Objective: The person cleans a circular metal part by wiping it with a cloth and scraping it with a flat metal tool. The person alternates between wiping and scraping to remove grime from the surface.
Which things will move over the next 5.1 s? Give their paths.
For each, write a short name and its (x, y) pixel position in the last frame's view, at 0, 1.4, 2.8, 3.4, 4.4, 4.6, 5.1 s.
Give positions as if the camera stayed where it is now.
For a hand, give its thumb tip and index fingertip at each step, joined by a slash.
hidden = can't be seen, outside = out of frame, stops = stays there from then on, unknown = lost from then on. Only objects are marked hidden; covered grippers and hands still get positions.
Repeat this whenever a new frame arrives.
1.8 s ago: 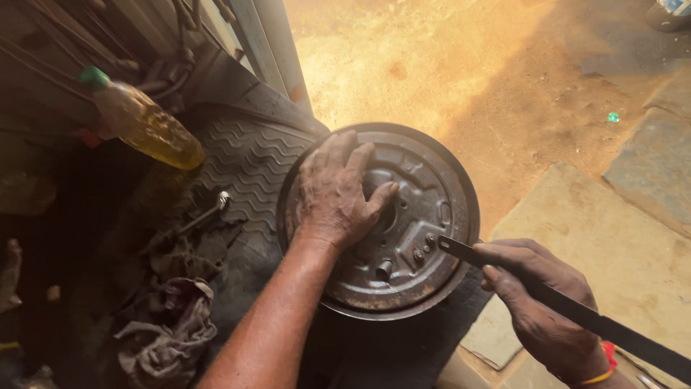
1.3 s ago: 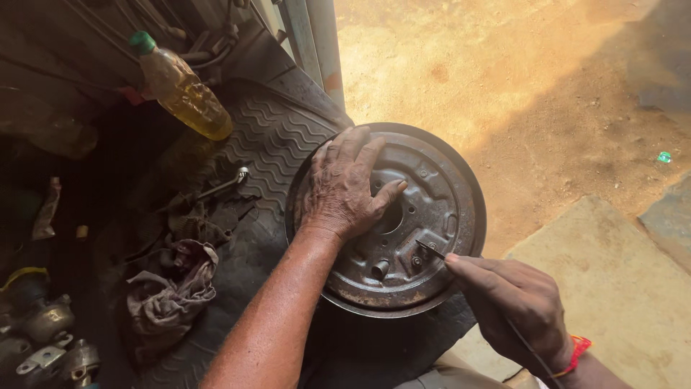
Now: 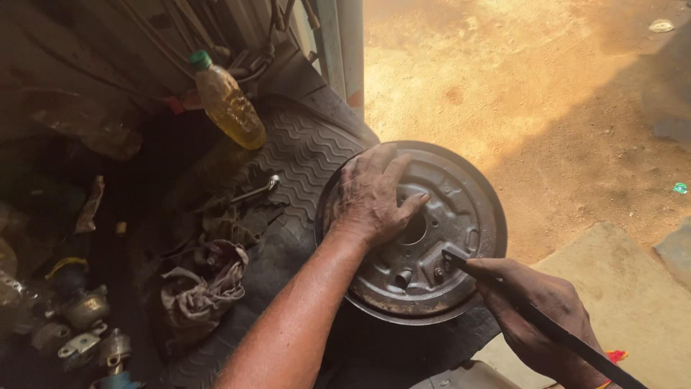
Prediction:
long flat metal scraper blade: (545, 324) (506, 341) (515, 346) (536, 333) (510, 339) (511, 338) (500, 344)
right hand: (479, 289)/(472, 263) (457, 295)/(449, 266) (463, 293)/(454, 268) (471, 282)/(462, 261) (463, 287)/(451, 265) (467, 280)/(454, 258) (450, 299)/(434, 272)

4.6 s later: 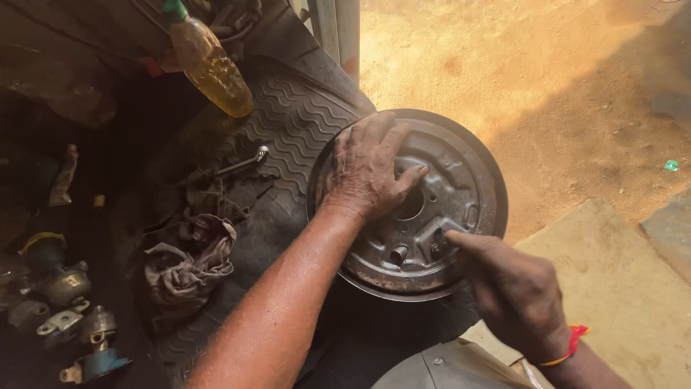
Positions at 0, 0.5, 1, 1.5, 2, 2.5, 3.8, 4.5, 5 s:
long flat metal scraper blade: (512, 319) (500, 325) (524, 305) (526, 315) (517, 320) (526, 322) (618, 302) (649, 267) (629, 301)
right hand: (467, 259)/(454, 237) (449, 279)/(433, 251) (455, 258)/(444, 232) (450, 256)/(441, 234) (448, 259)/(440, 237) (451, 261)/(440, 240) (508, 248)/(502, 227) (521, 238)/(496, 233) (512, 260)/(484, 258)

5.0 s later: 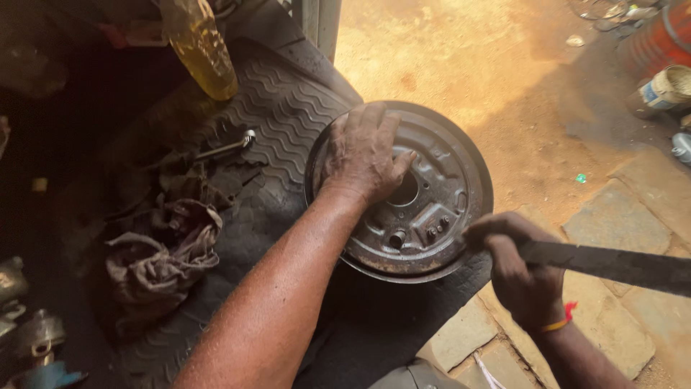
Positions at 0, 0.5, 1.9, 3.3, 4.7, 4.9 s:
long flat metal scraper blade: (599, 263) (607, 251) (566, 300) (568, 264) (527, 315) (505, 326)
left hand: (413, 157)/(397, 114) (414, 159)/(397, 118) (415, 159)/(397, 118) (417, 159)/(401, 116) (326, 180)/(313, 147) (318, 265)/(282, 224)
right hand: (496, 235)/(472, 234) (495, 232)/(472, 230) (460, 250)/(448, 239) (457, 242)/(450, 239) (448, 284)/(436, 261) (434, 285)/(412, 267)

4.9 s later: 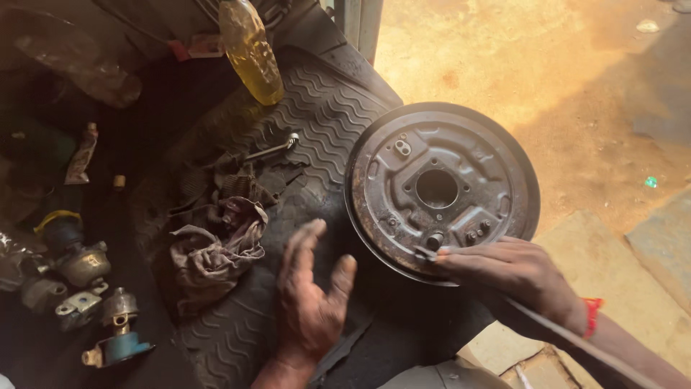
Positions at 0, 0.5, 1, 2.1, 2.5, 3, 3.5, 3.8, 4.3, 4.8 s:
long flat metal scraper blade: (545, 323) (565, 305) (536, 287) (452, 201) (469, 225) (458, 204) (466, 129) (458, 81) (583, 163) (617, 132)
left hand: (357, 260)/(322, 221) (421, 307)/(343, 246) (448, 301)/(357, 263) (430, 306)/(354, 265) (422, 304)/(352, 264) (419, 306)/(352, 266) (416, 304)/(352, 264) (415, 307)/(352, 265) (422, 305)/(354, 261) (425, 297)/(352, 264)
right hand: (471, 281)/(448, 263) (486, 288)/(453, 278) (466, 264)/(430, 267) (384, 191)/(366, 187) (386, 187)/(366, 175) (388, 180)/(371, 172) (362, 165)/(347, 165) (361, 140)/(351, 146) (501, 182)/(487, 173) (523, 175)/(510, 176)

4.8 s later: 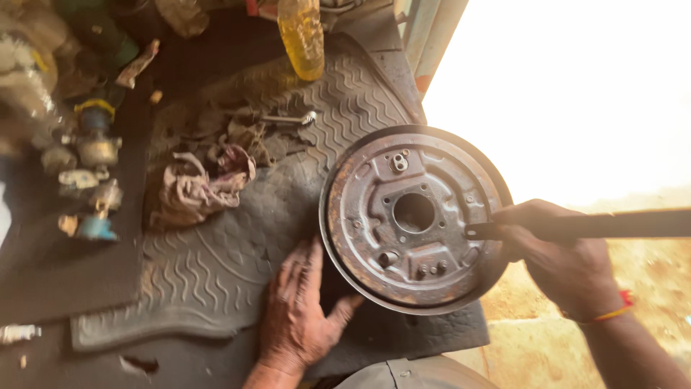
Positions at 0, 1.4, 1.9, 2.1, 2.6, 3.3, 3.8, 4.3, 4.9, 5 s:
long flat metal scraper blade: (605, 226) (522, 200) (516, 278) (490, 322) (465, 329) (465, 325) (470, 312) (516, 311) (542, 355) (538, 343)
left hand: (362, 295)/(313, 237) (350, 281)/(304, 234) (349, 280)/(308, 232) (349, 281)/(309, 234) (349, 282)/(311, 233) (350, 280)/(311, 234) (348, 281)/(313, 234) (333, 281)/(303, 238) (411, 298)/(408, 331) (414, 290)/(410, 322)
right hand: (500, 228)/(491, 225) (429, 224)/(422, 219) (419, 250)/(417, 242) (422, 268)/(419, 256) (418, 267)/(417, 255) (418, 269)/(416, 259) (418, 255)/(413, 246) (425, 266)/(429, 241) (467, 382)/(467, 374) outside/(488, 384)

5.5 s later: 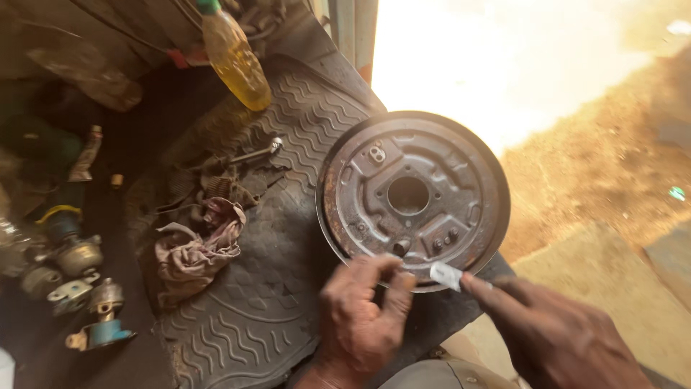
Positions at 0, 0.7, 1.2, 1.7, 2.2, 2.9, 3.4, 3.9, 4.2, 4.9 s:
long flat metal scraper blade: (540, 335) (505, 328) (523, 329) (522, 319) (515, 312) (524, 330) (520, 336) (519, 339) (514, 336) (512, 327)
left hand: (411, 273)/(400, 267) (382, 292)/(367, 250) (381, 288)/(367, 249) (384, 291)/(369, 252) (383, 291)/(370, 253) (381, 288)/(367, 251) (384, 291)/(368, 251) (383, 289)/(369, 250) (380, 288)/(366, 249) (375, 287)/(362, 250)
right hand: (504, 317)/(472, 274) (465, 297)/(446, 262) (452, 287)/(445, 255) (444, 273)/(439, 235) (446, 281)/(433, 242) (442, 282)/(441, 246) (445, 287)/(441, 257) (447, 285)/(437, 249) (437, 280)/(432, 248) (438, 285)/(428, 250)

